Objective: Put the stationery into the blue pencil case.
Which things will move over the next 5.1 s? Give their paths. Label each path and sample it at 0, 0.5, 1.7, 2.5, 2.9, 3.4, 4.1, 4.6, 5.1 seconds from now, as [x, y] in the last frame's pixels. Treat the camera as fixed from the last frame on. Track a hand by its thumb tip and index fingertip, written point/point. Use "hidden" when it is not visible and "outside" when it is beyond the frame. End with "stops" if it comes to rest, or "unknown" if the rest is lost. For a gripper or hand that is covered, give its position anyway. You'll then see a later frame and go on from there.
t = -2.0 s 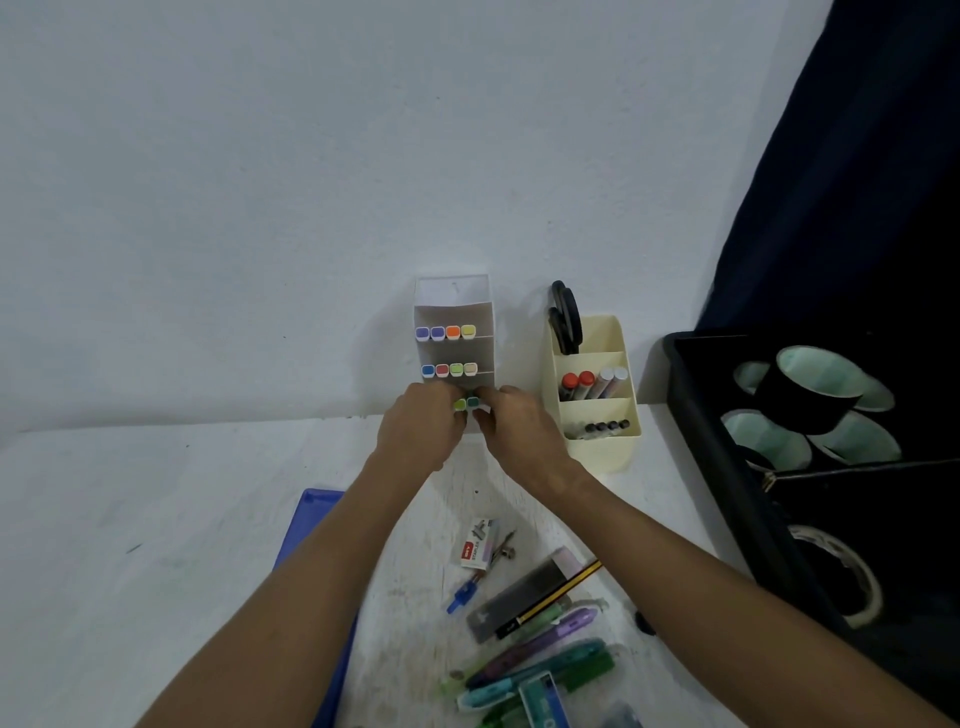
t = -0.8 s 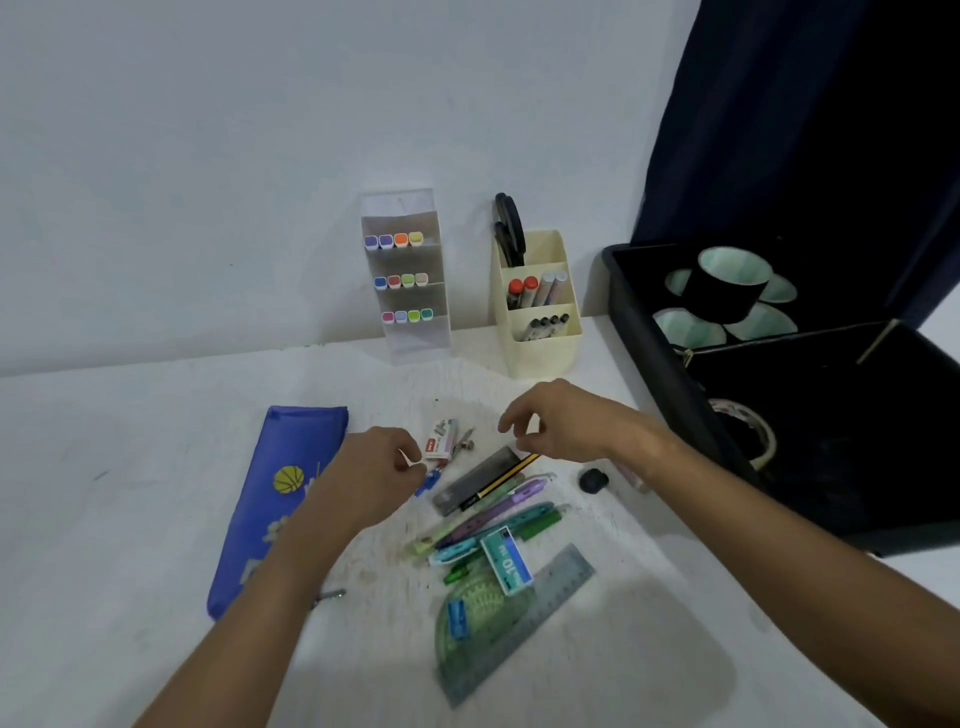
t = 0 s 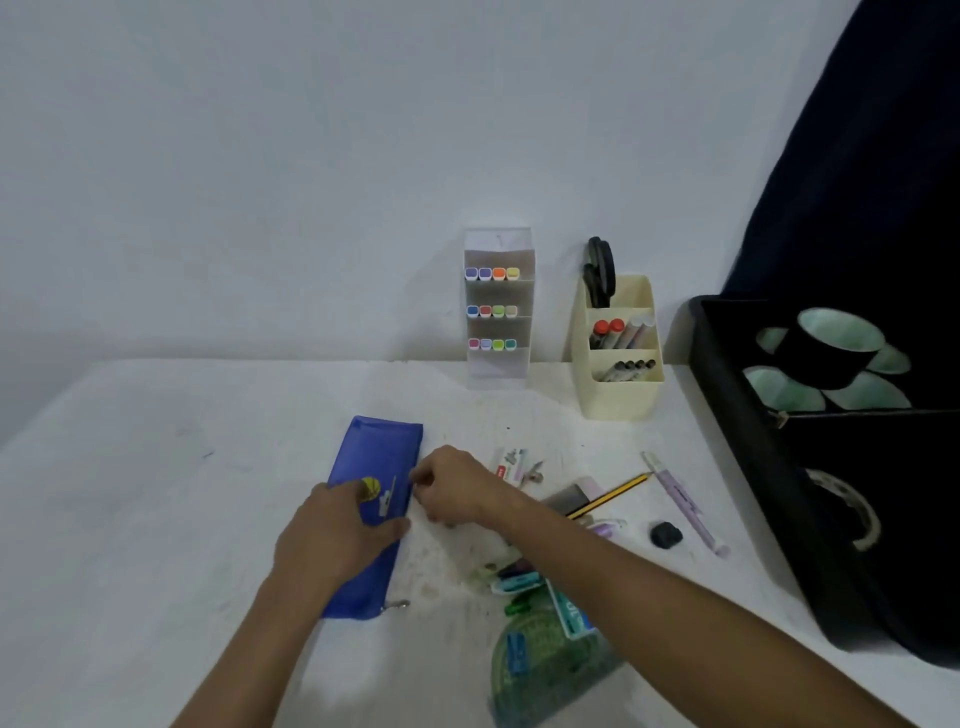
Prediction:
blue mesh pencil case: [375, 507] [422, 473] [672, 493] [663, 503] [642, 499] stops
clear straight ruler: [562, 689] [562, 689] [562, 689] [573, 643] [568, 548] [615, 490] hidden hidden hidden
yellow and black pencil: [607, 497] [607, 497] [607, 497] [607, 497] [607, 497] [607, 497] [607, 497] [579, 515] [583, 512]
green protractor: [535, 656] [535, 656] [535, 656] [573, 655] [582, 652] [596, 649] stops
left hand: [408, 514]/[370, 488] [422, 443]/[396, 474] [624, 529]/[637, 484] [629, 700]/[601, 630] [591, 575]/[569, 587] [623, 475]/[629, 489] [520, 501]/[526, 507] [503, 522]/[499, 512] [509, 527]/[506, 509]
right hand: [429, 492]/[415, 492] [443, 453]/[473, 438] [692, 464]/[692, 442] [672, 473]/[658, 466] [662, 462]/[654, 460] [678, 457]/[658, 455] [677, 444]/[651, 441] [673, 444]/[647, 437] [668, 444]/[644, 438]

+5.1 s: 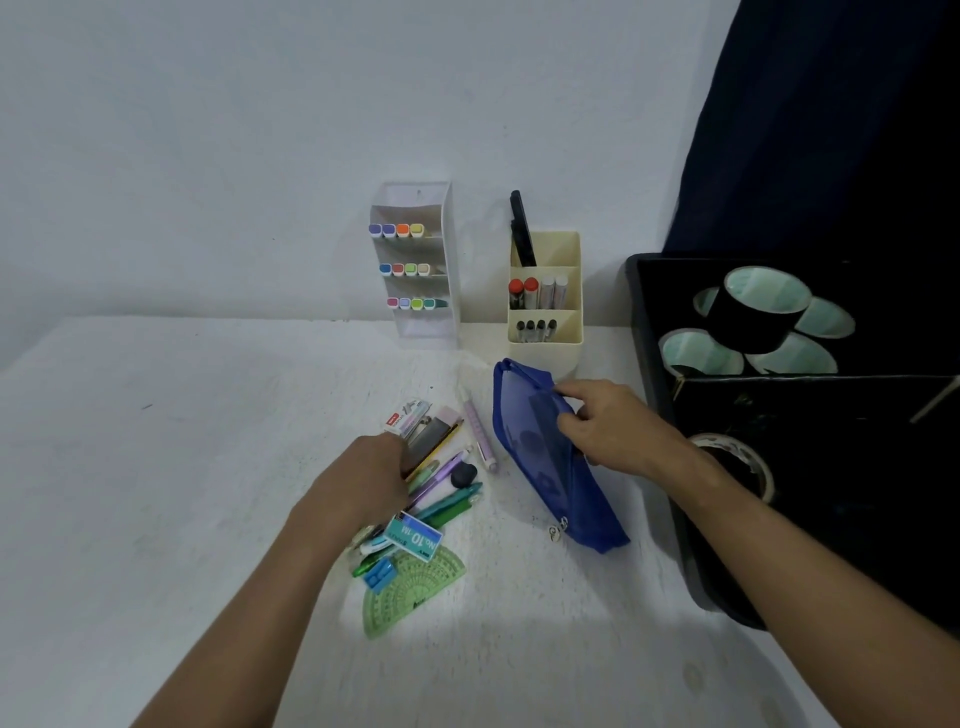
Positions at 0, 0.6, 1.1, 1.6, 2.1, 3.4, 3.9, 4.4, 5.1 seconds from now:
blue mesh pencil case: [555, 455] [562, 459] [557, 453] [556, 453] [564, 457] [542, 462] [532, 480] stops
yellow and black pencil: [420, 465] [539, 433] [532, 441] stops
lilac marker pen: [477, 429] [478, 435] [479, 439] [513, 416] [534, 432] [379, 382] [414, 363] [430, 301] [439, 305]
left hand: [403, 480]/[407, 463] [536, 439]/[539, 446] [480, 414]/[455, 425] [518, 391]/[508, 425] [541, 413]/[525, 438] [377, 399]/[362, 425] [406, 369]/[398, 356] [433, 298]/[428, 309] [444, 310]/[449, 295]
right hand: [558, 405]/[542, 399] [567, 402]/[555, 412] [567, 394]/[559, 406] [571, 393]/[556, 404] [576, 395]/[560, 410] [532, 400]/[535, 391] [487, 408]/[481, 387] [459, 345]/[454, 325] [460, 354]/[453, 311]

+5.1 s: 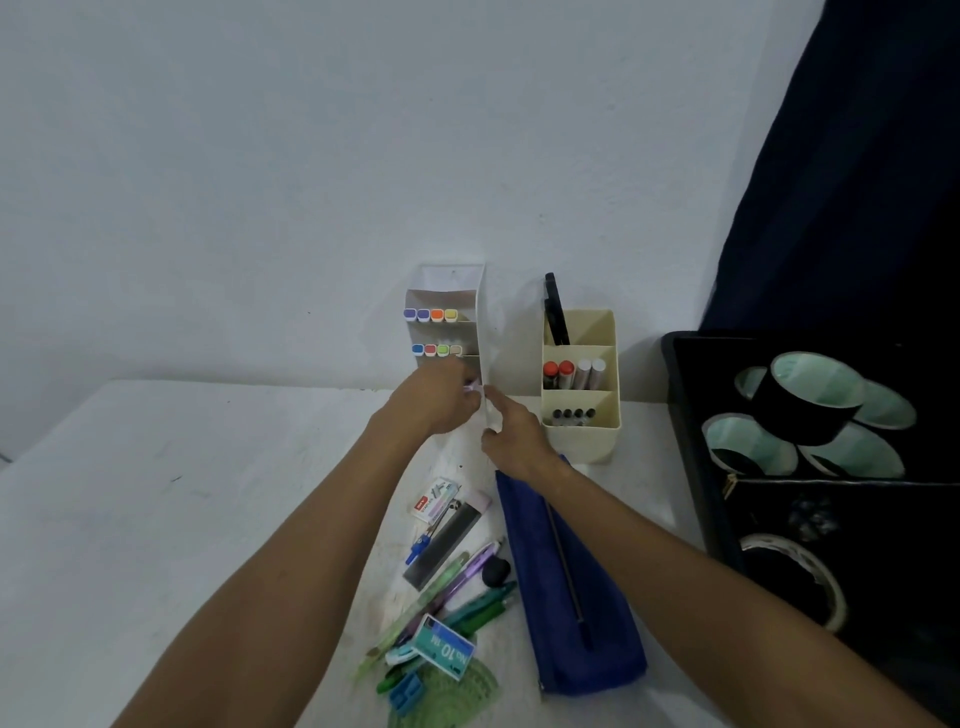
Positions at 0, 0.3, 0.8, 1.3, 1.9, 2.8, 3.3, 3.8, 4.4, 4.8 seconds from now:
blue mesh pencil case: [573, 585] [573, 585] [573, 585] [573, 585] [594, 545] [580, 538] [586, 547] [577, 545] [581, 534] [588, 542]
flat gray case with pink cap: [446, 542] [446, 542] [446, 542] [446, 542] [446, 542] [520, 521] [567, 519] [578, 536] stops
pale green pen: [413, 614] [413, 614] [413, 614] [413, 614] [413, 614] [413, 614] [413, 614] [418, 620] [468, 521] [578, 550]
left hand: [476, 390]/[481, 373] [478, 397]/[474, 377] [465, 413]/[468, 377] [429, 551]/[434, 552] [464, 586]/[449, 586] [528, 508]/[520, 516] [554, 508]/[541, 545] [441, 591]/[443, 569] [479, 476]/[471, 466] [563, 493]/[561, 515]
right hand: [492, 435]/[485, 388] [493, 445]/[482, 390] [491, 444]/[479, 398] [493, 569]/[540, 562] [600, 522]/[586, 494] [610, 504]/[595, 480] [612, 505]/[598, 487] [602, 513]/[593, 499] [619, 514]/[601, 508] [608, 508]/[589, 494]

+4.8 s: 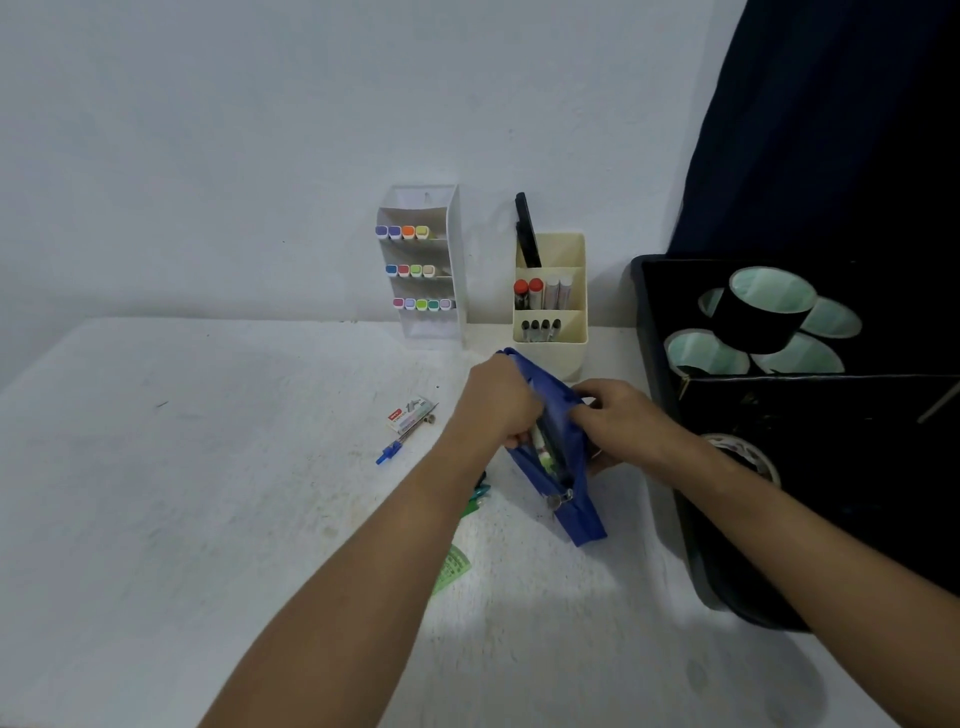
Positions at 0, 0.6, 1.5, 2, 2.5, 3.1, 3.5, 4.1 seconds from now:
blue mesh pencil case: [555, 447] [538, 450] [540, 451] [540, 454] stops
purple pen: [435, 491] [435, 491] [499, 428] [517, 447] stops
metal compass with blue tip: [402, 438] hidden hidden hidden [403, 437] [449, 418] [493, 415] [508, 449]
left hand: [531, 398]/[527, 417] [445, 439]/[441, 431] [504, 390]/[495, 397] [495, 394]/[488, 407] [404, 421]/[395, 415] [443, 418]/[439, 432] [486, 410]/[460, 448] [456, 431]/[462, 449]
right hand: [570, 407]/[554, 396] [553, 411]/[542, 394] stops

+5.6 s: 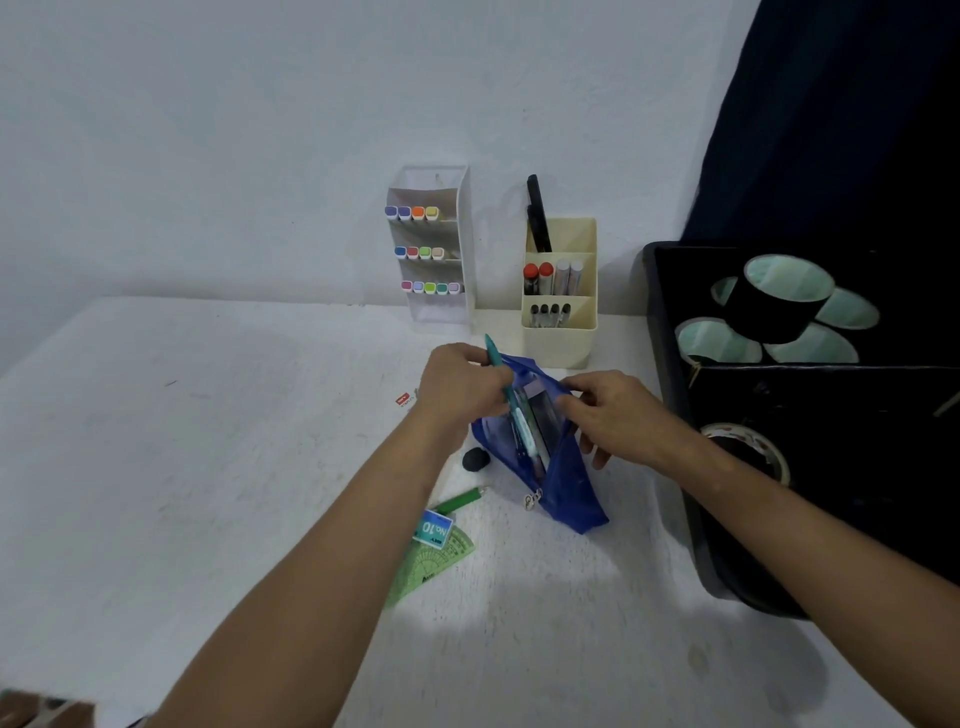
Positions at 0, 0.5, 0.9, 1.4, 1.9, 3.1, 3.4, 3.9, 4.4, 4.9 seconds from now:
blue mesh pencil case: [540, 444] [543, 442] [534, 444] [535, 444] [541, 443] [561, 433] [546, 442] [550, 438] [552, 444] [543, 443]
teal pen: [513, 402] [533, 431] stops
dark green pen: [446, 509] [446, 509] [446, 509] [451, 473] [496, 389] [548, 422] stops
small black eraser: [475, 459] [475, 459] [475, 459] [475, 459] [475, 459] [475, 459] [482, 461] [480, 403] [538, 382] hidden
left hand: [510, 381]/[498, 371] [497, 410]/[493, 387] [450, 484]/[452, 472] [446, 462]/[463, 464] [487, 338]/[479, 336] [507, 392]/[515, 374] [489, 459]/[480, 437] [475, 403]/[462, 411] [533, 380]/[527, 393] [479, 404]/[488, 391]

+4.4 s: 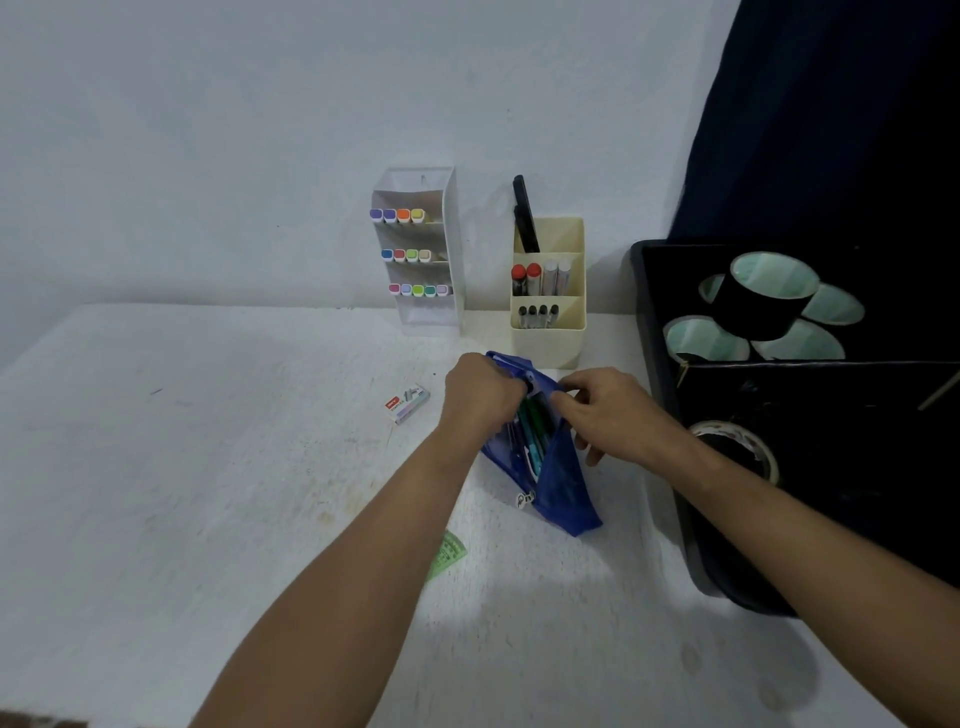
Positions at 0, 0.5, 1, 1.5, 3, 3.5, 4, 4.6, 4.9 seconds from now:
small blue sharpener: [384, 557] [384, 557] [380, 555] [401, 469] [524, 479] [524, 479] [524, 479] hidden hidden
blue-green staple box: [416, 530] [416, 530] [416, 530] [416, 530] [402, 448] stops
green protractor: [444, 554] [444, 554] [444, 554] [444, 554] [444, 554] [402, 562] [414, 472] [530, 432] [538, 429]
left hand: [522, 381]/[516, 395] [468, 408]/[477, 394] [402, 562]/[384, 525] [406, 473]/[384, 466] [411, 454]/[395, 424] [418, 577]/[413, 499] [418, 444]/[408, 468] [504, 416]/[498, 428] [499, 402]/[488, 413]
right hand: [550, 388]/[547, 388] [538, 397]/[538, 388] [527, 412]/[533, 381] [527, 415]/[529, 383] [548, 401]/[539, 406] [546, 404]/[537, 408] [548, 406]/[536, 403] [571, 394]/[555, 404] [571, 389]/[553, 400]

